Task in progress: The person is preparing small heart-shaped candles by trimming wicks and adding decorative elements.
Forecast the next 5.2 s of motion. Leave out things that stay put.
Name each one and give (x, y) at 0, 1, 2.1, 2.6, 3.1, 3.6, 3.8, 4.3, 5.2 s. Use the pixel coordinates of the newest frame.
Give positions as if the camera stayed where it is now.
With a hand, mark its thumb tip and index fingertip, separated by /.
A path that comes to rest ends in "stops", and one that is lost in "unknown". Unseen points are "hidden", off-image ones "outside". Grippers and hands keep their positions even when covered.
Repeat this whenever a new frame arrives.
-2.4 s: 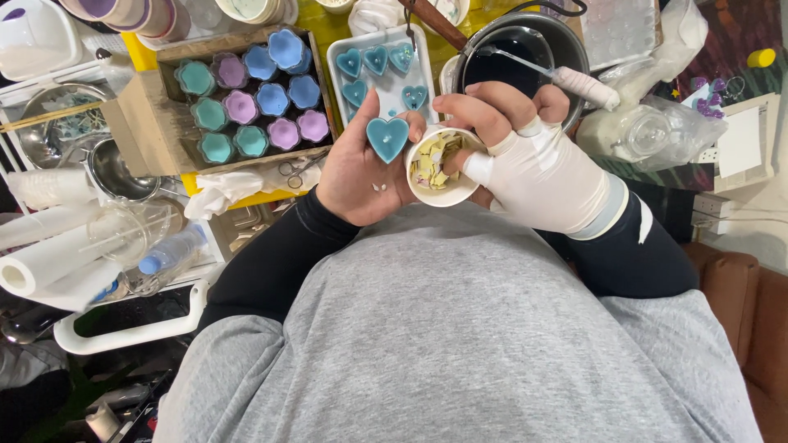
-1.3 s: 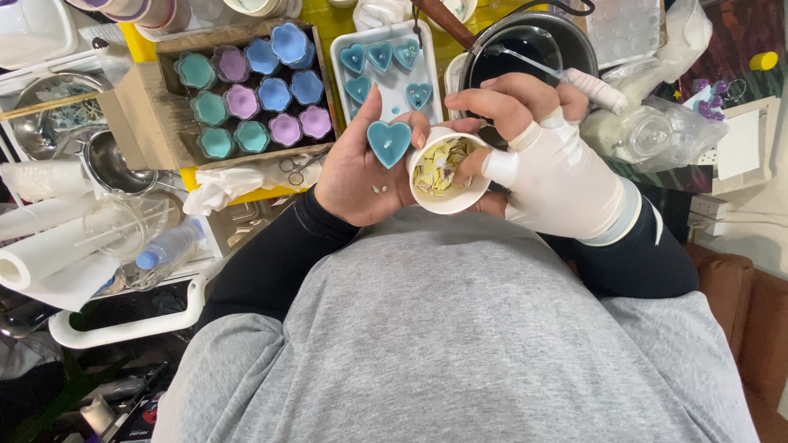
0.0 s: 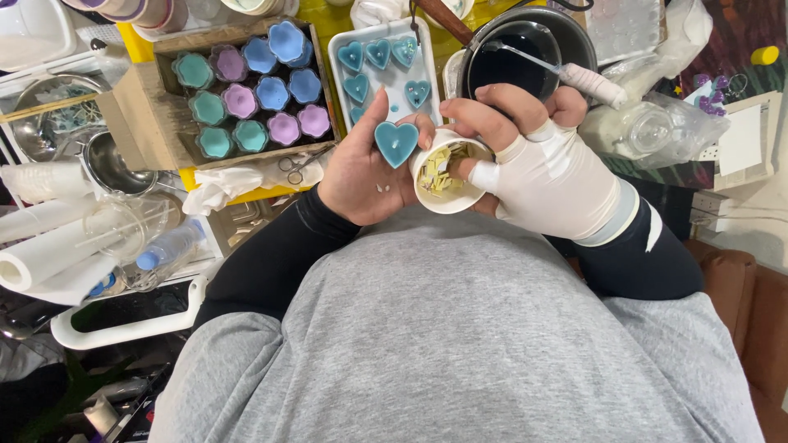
right hand: (467, 187)/(469, 169) (474, 198)/(466, 166) (457, 228)/(463, 185) (460, 200)/(470, 173) (465, 203)/(468, 170) (461, 202)/(458, 174) (459, 207)/(456, 176) (462, 218)/(467, 176) (467, 227)/(472, 206)

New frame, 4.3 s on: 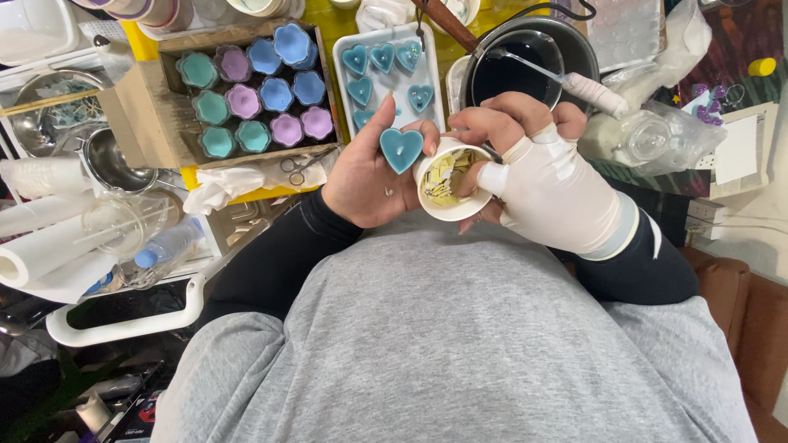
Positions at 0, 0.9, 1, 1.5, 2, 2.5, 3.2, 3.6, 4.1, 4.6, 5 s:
blue heart-shaped candle: (401, 148) (401, 144) (401, 144) (401, 143) (393, 131) (377, 118) (358, 121) (276, 121) (266, 144) (294, 140) (376, 131)
paper cup of yellow decorations: (456, 180) (456, 176) (456, 175) (455, 174) (449, 160) (437, 144) (452, 140) (426, 162) (359, 119) (325, 103) (325, 103)
tiny white conch decoration: (388, 191) (387, 188) (388, 188) (388, 187) (383, 178) (374, 168) (360, 169) (299, 172) (292, 194) (311, 193) (372, 194)
tiny round shell decoration: (390, 193) (389, 190) (390, 190) (392, 189) (386, 181) (377, 171) (363, 171) (303, 176) (296, 196) (315, 196) (375, 197)
left hand: (384, 96)/(426, 153) (385, 93)/(427, 150) (384, 92)/(428, 148) (385, 91)/(427, 147) (372, 84)/(419, 134) (357, 73)/(409, 119) (338, 79)/(382, 126) (248, 88)/(295, 111) (237, 112)/(286, 134) (265, 105)/(313, 129) (345, 87)/(404, 135)
right hand: (467, 221)/(472, 179) (471, 229)/(476, 209) (471, 227)/(479, 206) (462, 225)/(475, 206) (458, 170)/(464, 156) (447, 150)/(454, 132) (466, 123)/(478, 120) (436, 150)/(444, 142) (366, 117)/(374, 114) (395, 115)/(401, 104) (424, 191)/(447, 188)

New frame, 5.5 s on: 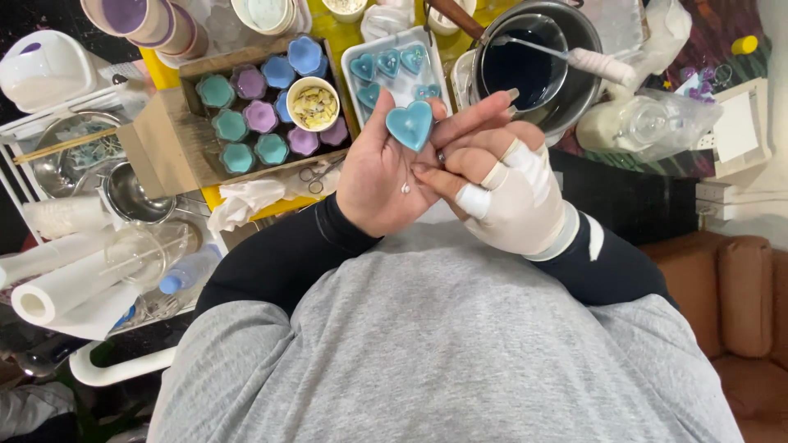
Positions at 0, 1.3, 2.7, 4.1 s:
blue heart-shaped candle: (409, 124) (191, 193) (429, 79) (448, 85)
metal scissor-handled forceps: (319, 175) hidden (552, 153) (479, 158)
tiny white starfish decoration: hidden (239, 221) (425, 143) (440, 146)
tiny white conch decoration: (404, 187) (237, 237) (411, 152) hidden
tiny round shell decoration: (406, 190) (235, 242) (408, 157) hidden
left hand: (382, 81)/(438, 133) (158, 176)/(194, 179) (389, 37)/(462, 76) (410, 49)/(485, 77)
right hand: (438, 171)/(421, 165) (295, 188)/(289, 187) (631, 247)/(600, 151) (523, 215)/(502, 181)

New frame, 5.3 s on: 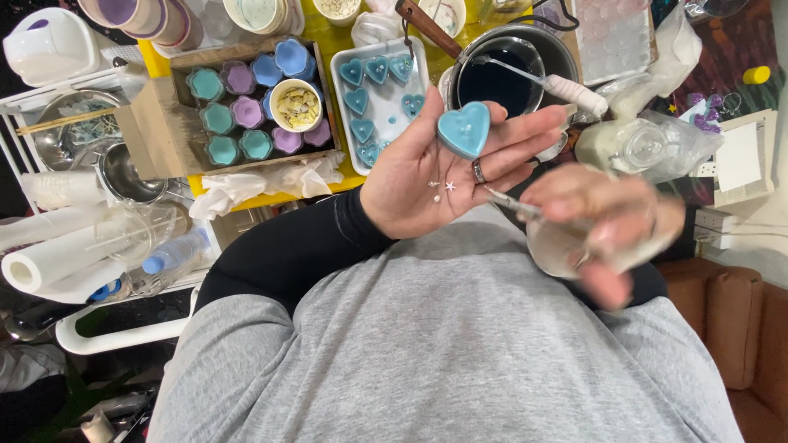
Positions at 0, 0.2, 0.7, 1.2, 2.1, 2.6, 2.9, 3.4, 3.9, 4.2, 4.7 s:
blue heart-shaped candle: (464, 128) (466, 130) (459, 129) (462, 129) (466, 136) (468, 142) (458, 135) (472, 140) stops
metal scissor-handled forceps: (548, 221) (541, 192) (491, 206) (491, 201) (585, 180) (556, 199) (502, 226) (477, 220) (504, 218) (517, 189) (500, 187)
tiny white conch decoration: (435, 183) (435, 186) (425, 183) (428, 184) (498, 147) (481, 150) (436, 203) (420, 188) stops
tiny round shell decoration: (436, 198) (435, 200) (428, 196) (430, 198) (427, 200) (425, 200) (423, 199) (419, 199) (420, 202) stops
left hand: (430, 81)/(496, 132) (421, 89)/(491, 136) (418, 91)/(495, 102) (424, 93)/(503, 105) (425, 117)/(479, 103) (436, 122)/(482, 108) (411, 99)/(480, 88) (369, 84)/(493, 93) (374, 84)/(487, 103) (377, 86)/(496, 100) (379, 88)/(493, 97)
right hand: (613, 302)/(591, 242) (602, 229)/(569, 184) (529, 260)/(515, 208) (522, 244)/(512, 213) (659, 231)/(637, 178) (602, 268)/(607, 199) (552, 294)/(521, 236) (502, 285)/(489, 230) (557, 289)/(533, 226) (570, 221)/(545, 186) (548, 213)/(537, 175)

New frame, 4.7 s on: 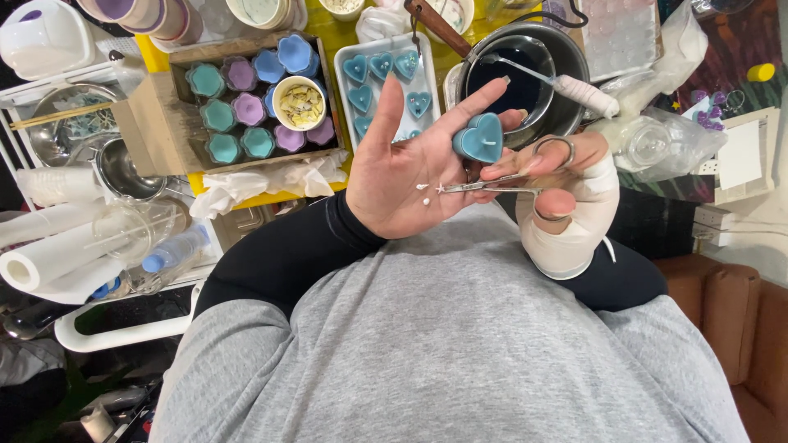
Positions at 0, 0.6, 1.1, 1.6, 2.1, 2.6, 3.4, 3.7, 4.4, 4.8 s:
blue heart-shaped candle: (479, 138) (481, 136) (482, 134) (477, 135) (479, 139) (484, 141) (465, 159) (463, 163) (459, 164) (461, 153)
metal scissor-handled forceps: (505, 183) (507, 181) (511, 199) (493, 218) (492, 218) (496, 220) (536, 228) (525, 228) (501, 224) (507, 225)
tiny white starfish decoration: (440, 190) (440, 192) (441, 189) (438, 189) (438, 191) (438, 194) hidden hidden (459, 167) (455, 166)
tiny round shell decoration: (426, 202) (428, 201) (426, 198) (423, 198) (424, 200) (427, 201) (405, 204) (405, 202) hidden hidden
left hand: (382, 80)/(499, 91) (385, 81)/(500, 91) (386, 78)/(503, 91) (381, 77)/(498, 91) (384, 79)/(500, 95) (388, 79)/(503, 94) (443, 144)/(487, 108) (430, 134)/(481, 134) (427, 144)/(465, 146) (430, 150)/(444, 144)
right hand: (554, 211)/(543, 171) (560, 188)/(545, 169) (562, 245)/(539, 210) (526, 289)/(507, 230) (521, 286)/(509, 228) (534, 281)/(516, 231) (562, 318)/(562, 260) (546, 316)/(554, 258) (515, 309)/(519, 254) (498, 306)/(517, 252)

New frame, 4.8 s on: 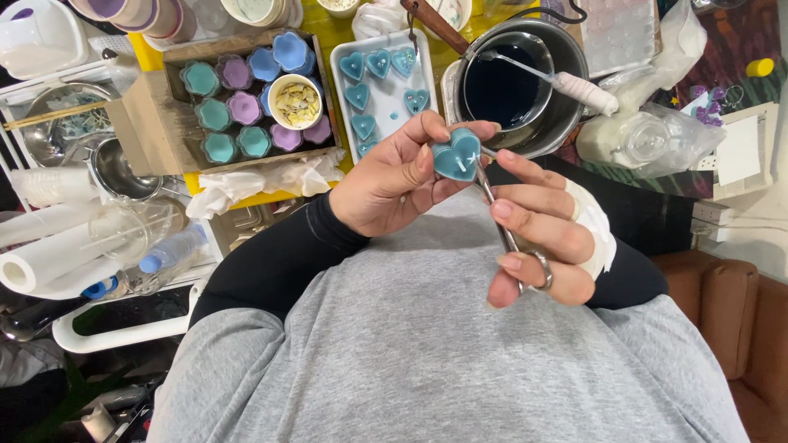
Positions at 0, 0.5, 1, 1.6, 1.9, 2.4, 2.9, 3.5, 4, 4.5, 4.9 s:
blue heart-shaped candle: (457, 155) (452, 164) (451, 163) (454, 163) (444, 146) (445, 149) (443, 148) (443, 147) (442, 145) (445, 148) (447, 150)
metal scissor-handled forceps: (504, 226) (478, 228) (478, 223) (483, 225) (483, 238) (476, 230) (473, 223) (472, 222) (504, 235) (525, 245) (504, 240)
left hand: (425, 152)/(439, 146) (417, 149)/(446, 151) (417, 146)/(443, 150) (420, 148)/(447, 149) (408, 133)/(433, 132) (407, 133)/(437, 133) (404, 135)/(432, 134) (405, 133)/(433, 133) (407, 130)/(432, 132) (409, 129)/(443, 125) (411, 132)/(442, 130)
right hand: (495, 308)/(513, 254) (487, 312)/(493, 264) (488, 307)/(491, 254) (492, 309)/(496, 253) (492, 316)/(501, 268) (479, 308)/(485, 258) (485, 304)/(486, 248) (476, 302)/(481, 246) (520, 325)/(521, 260) (544, 325)/(569, 240) (530, 329)/(560, 246)

